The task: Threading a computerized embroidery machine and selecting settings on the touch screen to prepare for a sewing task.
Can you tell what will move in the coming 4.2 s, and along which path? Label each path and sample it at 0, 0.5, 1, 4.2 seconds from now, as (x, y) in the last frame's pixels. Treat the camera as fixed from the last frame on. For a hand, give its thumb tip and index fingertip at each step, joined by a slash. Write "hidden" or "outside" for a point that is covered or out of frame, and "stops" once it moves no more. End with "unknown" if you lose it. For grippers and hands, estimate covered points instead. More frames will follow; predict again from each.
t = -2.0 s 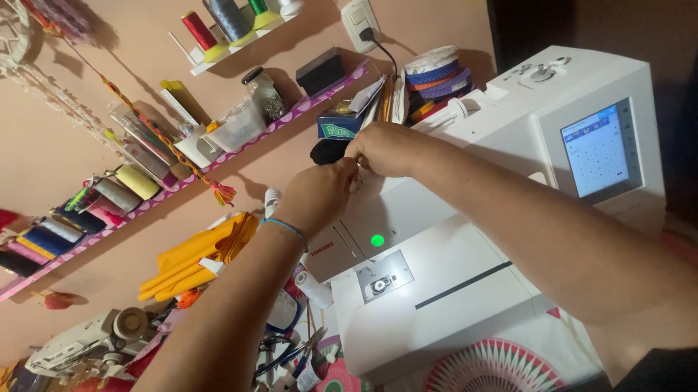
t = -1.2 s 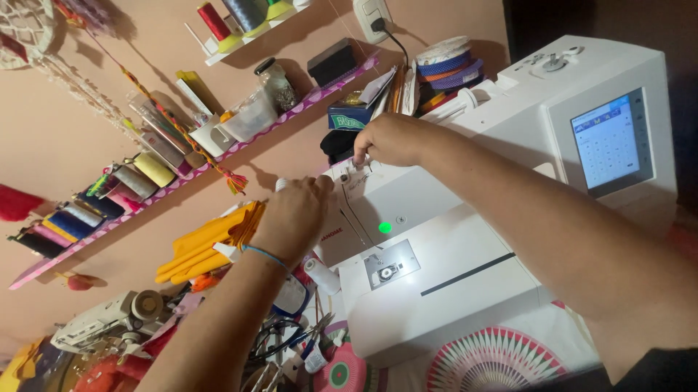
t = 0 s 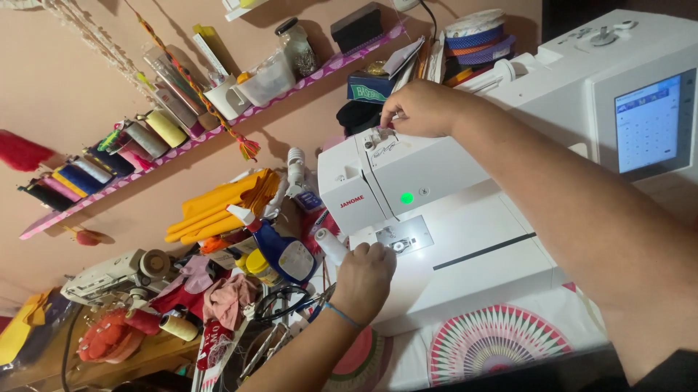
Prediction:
thin white thread: (378, 194) (371, 168) (365, 144) (353, 144)
left hand: (377, 262)/(382, 261) (364, 179)/(366, 176) (352, 154)/(353, 151) (340, 151)/(341, 152)
right hand: (398, 123)/(384, 129) (395, 123)/(381, 128) (392, 124)/(378, 130) (657, 10)/outside

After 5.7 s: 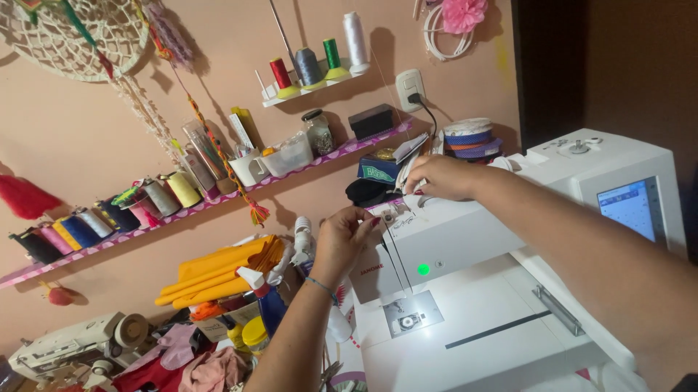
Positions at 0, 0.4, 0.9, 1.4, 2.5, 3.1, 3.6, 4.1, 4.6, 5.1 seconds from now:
thin white thread: (390, 209) (393, 211) (395, 211) (395, 209) (394, 215) (389, 209) (391, 228) (396, 250) (401, 266) (400, 270)
left hand: (375, 219)/(375, 221) (376, 221)/(375, 225) (376, 221)/(376, 224) (373, 219)/(374, 221) (370, 220)/(368, 219) (355, 214)/(353, 214) (380, 240)/(379, 243) (403, 281)/(409, 279) (396, 335)/(410, 309) (398, 329)/(405, 306)
right hand: (422, 188)/(410, 193) (422, 188)/(411, 194) (418, 181)/(414, 184) (426, 184)/(426, 184) (431, 196)/(438, 195) (433, 195)/(439, 196) (432, 196)/(438, 196) (432, 197)/(437, 196) (432, 193)/(440, 196) (426, 189)/(436, 184)

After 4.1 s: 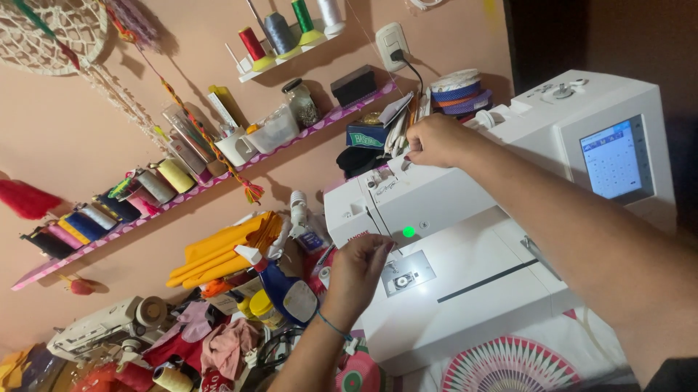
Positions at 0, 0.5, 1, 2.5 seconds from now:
thin white thread: (380, 216) (387, 231) (390, 234) (387, 283)
left hand: (386, 245)/(391, 243) (389, 295)/(400, 270) (392, 290)/(397, 267) (368, 303)/(372, 302)
right hand: (413, 158)/(418, 157) (413, 155)/(421, 157) (405, 151)/(416, 145) (415, 276)/(406, 273)

